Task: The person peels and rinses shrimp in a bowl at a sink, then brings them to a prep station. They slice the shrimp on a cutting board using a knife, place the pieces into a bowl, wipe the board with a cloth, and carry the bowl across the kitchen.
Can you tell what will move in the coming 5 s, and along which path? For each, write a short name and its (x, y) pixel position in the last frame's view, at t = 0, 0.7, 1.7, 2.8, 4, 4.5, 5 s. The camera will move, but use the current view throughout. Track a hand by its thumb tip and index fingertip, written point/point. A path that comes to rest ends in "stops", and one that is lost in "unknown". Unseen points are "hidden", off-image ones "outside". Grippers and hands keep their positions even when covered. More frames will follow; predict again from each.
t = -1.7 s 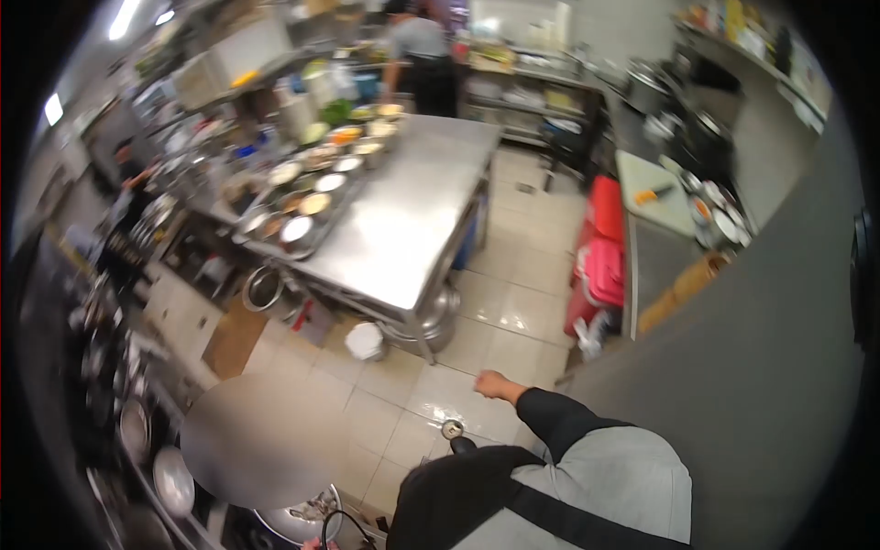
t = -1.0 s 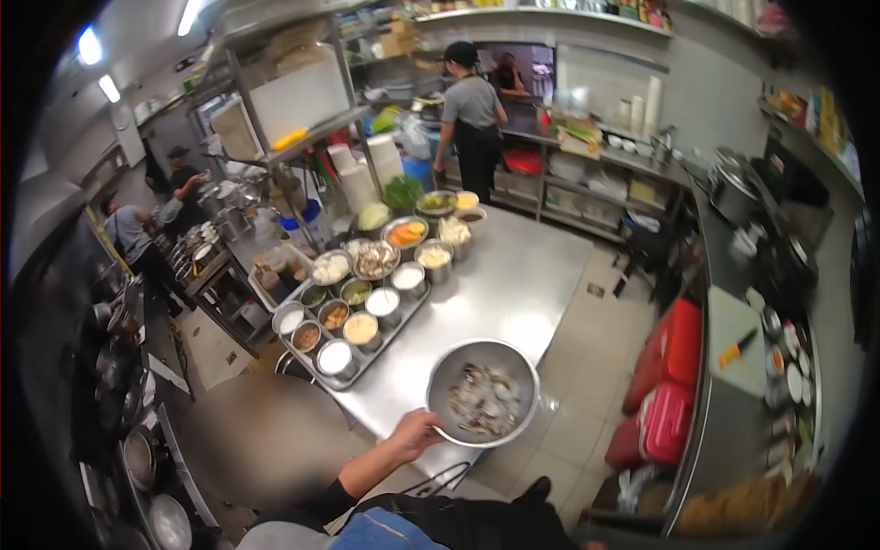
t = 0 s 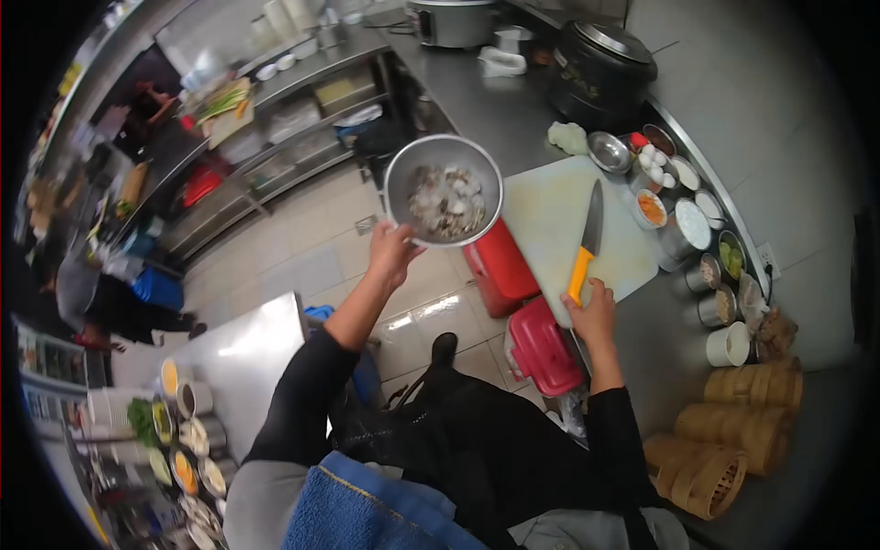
steel bowl of shrimp: (443, 191) (517, 132) stops
knife with yellow handle: (587, 245) (594, 229) (589, 357) (573, 340) (599, 305) (597, 312) (591, 304)
left hand: (411, 228)/(402, 219) (504, 125)/(505, 115) (574, 261)/(572, 252) (570, 252)/(565, 247) (568, 275)/(583, 273) (564, 275)/(570, 269) (560, 275)/(567, 271)
right hand: (568, 300)/(592, 282) (572, 273)/(590, 254) (599, 368)/(593, 374) (582, 353)/(580, 351) (610, 331)/(610, 324) (609, 336)/(610, 326) (603, 326)/(602, 322)

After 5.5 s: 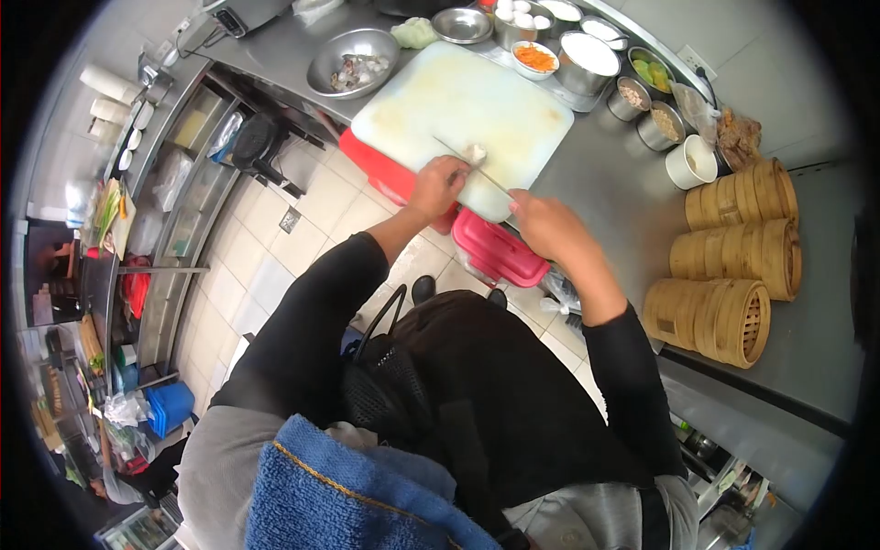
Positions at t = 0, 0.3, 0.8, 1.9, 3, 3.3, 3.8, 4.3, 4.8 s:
knife with yellow handle: (498, 187) (498, 188) (493, 193) (538, 237) (534, 212) (520, 220) (541, 249) (534, 191) (526, 197)
raw peeled shrimp: (472, 157) (471, 158) (470, 157) (444, 65) stops
raw peeled shrimp: hidden hidden hidden hidden (468, 148) (455, 158) (477, 154) (490, 162) (490, 162)
left hand: (463, 175)/(465, 169) (461, 175)/(463, 170) (458, 178)/(458, 174) (368, 72)/(368, 73) (466, 154)/(467, 145) (467, 150)/(461, 144) (480, 160)/(475, 150) (485, 173)/(497, 164) (478, 174)/(486, 166)
right hand: (517, 206)/(517, 204) (516, 208)/(516, 203) (516, 212)/(516, 214) (548, 271)/(547, 267) (546, 224)/(544, 223) (534, 237)/(531, 233) (546, 268)/(546, 259) (549, 222)/(549, 206) (541, 225)/(542, 209)

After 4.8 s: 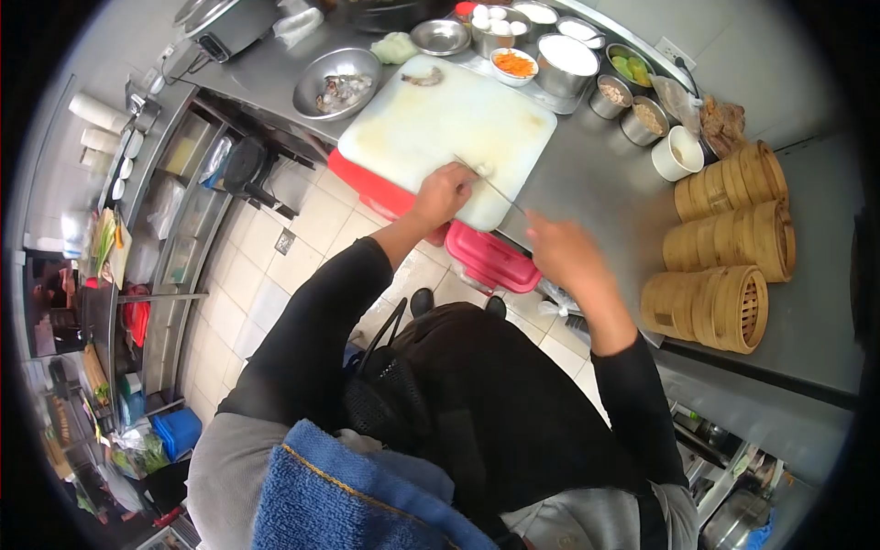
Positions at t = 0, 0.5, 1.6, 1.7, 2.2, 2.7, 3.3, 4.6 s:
knife with yellow handle: (514, 205) (508, 203) (488, 200) (497, 212) (483, 206) (547, 188) (530, 241) (525, 227)
raw peeled shrimp: (477, 172) (473, 173) (464, 172) (466, 176) (464, 173) (446, 115) (437, 82) (437, 82)
left hand: (466, 185)/(472, 176) (460, 187)/(464, 181) (456, 192)/(457, 188) (453, 193)/(454, 189) (451, 195)/(453, 189) (435, 114)/(428, 111) (365, 89)/(364, 79) (462, 165)/(463, 159)
right hand: (531, 231)/(531, 215) (522, 225)/(520, 206) (510, 225)/(506, 210) (517, 234)/(514, 218) (506, 230)/(502, 215) (571, 223)/(568, 208) (546, 270)/(546, 257) (540, 238)/(539, 250)

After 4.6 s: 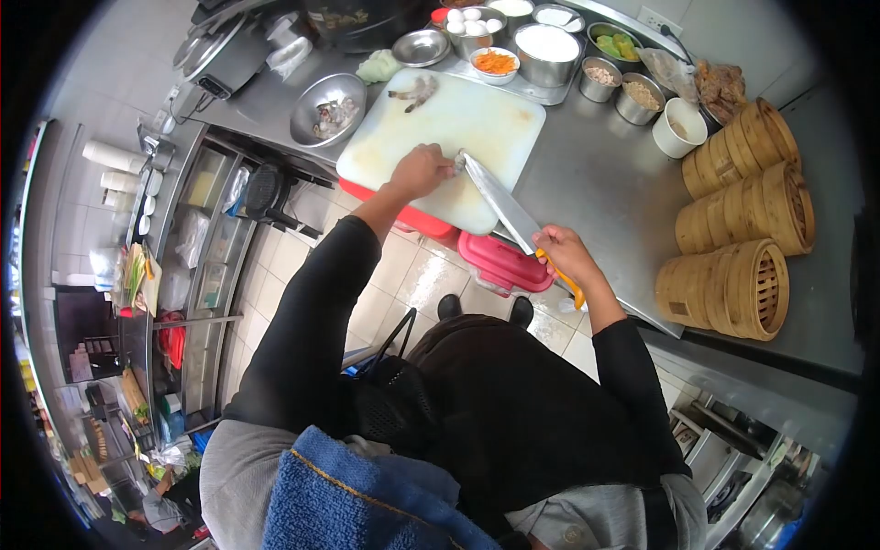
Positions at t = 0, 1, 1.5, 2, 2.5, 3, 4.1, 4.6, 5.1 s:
knife with yellow handle: (520, 225) (521, 271) (519, 220) (484, 203) (482, 213) (483, 218) (471, 222) (530, 202) (522, 251)
raw peeled shrimp: (455, 164) (457, 165) (466, 181) (462, 179) (460, 181) (458, 183) (452, 183) (415, 116) (423, 93)
left hand: (451, 172)/(452, 166) (456, 175)/(449, 167) (456, 194)/(465, 183) (456, 196)/(459, 188) (450, 199)/(451, 193) (445, 203)/(445, 198) (440, 209)/(438, 204) (407, 119)/(399, 112) (355, 116)/(358, 110)
right hand: (536, 235)/(538, 248) (531, 288)/(529, 290) (535, 247)/(538, 230) (505, 230)/(508, 221) (501, 239)/(504, 226) (503, 243)/(504, 227) (495, 246)/(496, 232) (553, 231)/(551, 213) (533, 278)/(535, 264)

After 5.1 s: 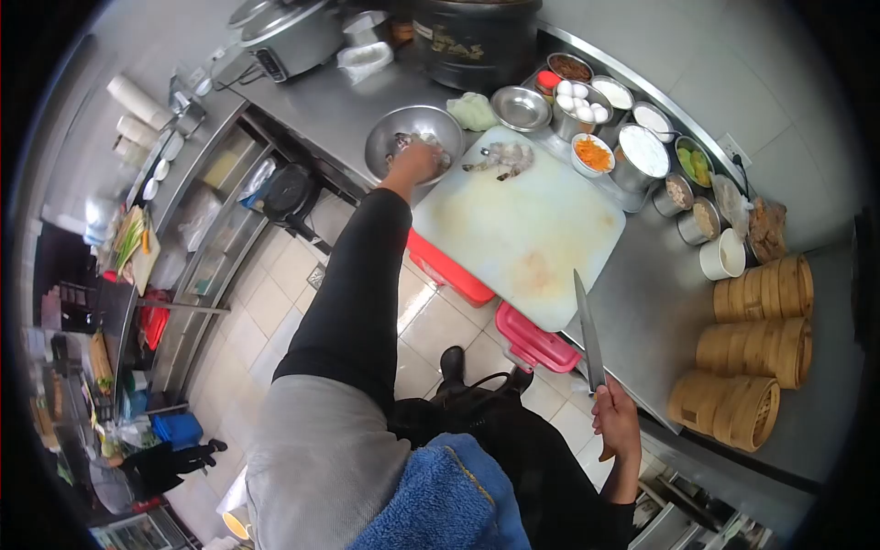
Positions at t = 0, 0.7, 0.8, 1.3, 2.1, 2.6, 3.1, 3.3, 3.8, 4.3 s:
knife with yellow handle: (594, 363) (589, 357) (589, 357) (592, 359) (580, 356) (608, 365) (595, 322) (601, 325) (577, 311) (582, 328)
raw peeled shrimp: hidden hidden (441, 136) (554, 270) (537, 273) (558, 271) (560, 277) stops
left hand: (436, 160)/(439, 153) (431, 150)/(429, 135) (449, 152)/(450, 137) (555, 264)/(560, 252) (548, 266)/(536, 256) (552, 285)/(552, 272) (545, 293)/(556, 285) (545, 292)/(556, 282) (544, 294)/(549, 287) (537, 294)/(541, 287)
right hand: (602, 390)/(600, 375) (600, 381)/(593, 373) (601, 382)/(591, 381) (600, 372)/(596, 379) (591, 369)/(590, 354) (612, 387)/(611, 370) (606, 347)/(605, 330) (616, 349)/(614, 332) (591, 336)/(587, 319) (597, 357)/(594, 338)

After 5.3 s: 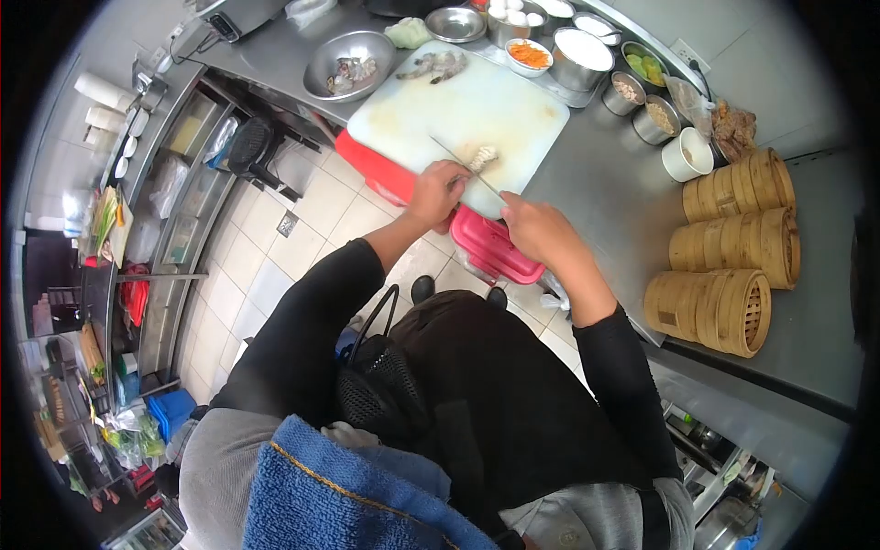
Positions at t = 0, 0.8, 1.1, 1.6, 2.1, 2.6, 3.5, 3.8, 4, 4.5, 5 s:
knife with yellow handle: (491, 188) (495, 202) (499, 206) (565, 214) (556, 237) (524, 231) (522, 230) (521, 233) (509, 242) (524, 267) (518, 212)
raw peeled shrimp: (481, 158) (478, 159) (478, 159) (432, 61) hidden hidden hidden hidden hidden hidden hidden
raw peeled shrimp: hidden hidden hidden hidden hidden hidden (489, 148) (462, 155) (464, 156) (489, 154) (490, 165)
left hand: (462, 182)/(465, 176) (455, 186)/(456, 180) (455, 186)/(455, 180) (436, 70)/(427, 56) (346, 71)/(349, 69) (370, 69)/(361, 59) (476, 150)/(479, 143) (475, 151)/(474, 140) (477, 148)/(473, 140) (480, 164)/(482, 154) (474, 171)/(485, 166)
right hand: (507, 212)/(508, 203) (515, 226)/(513, 215) (518, 229)/(515, 220) (581, 245)/(577, 236) (573, 265)/(568, 258) (533, 255)/(526, 264) (532, 242)/(529, 253) (531, 243)/(531, 251) (516, 252)/(516, 260) (520, 289)/(523, 278) (521, 239)/(528, 228)

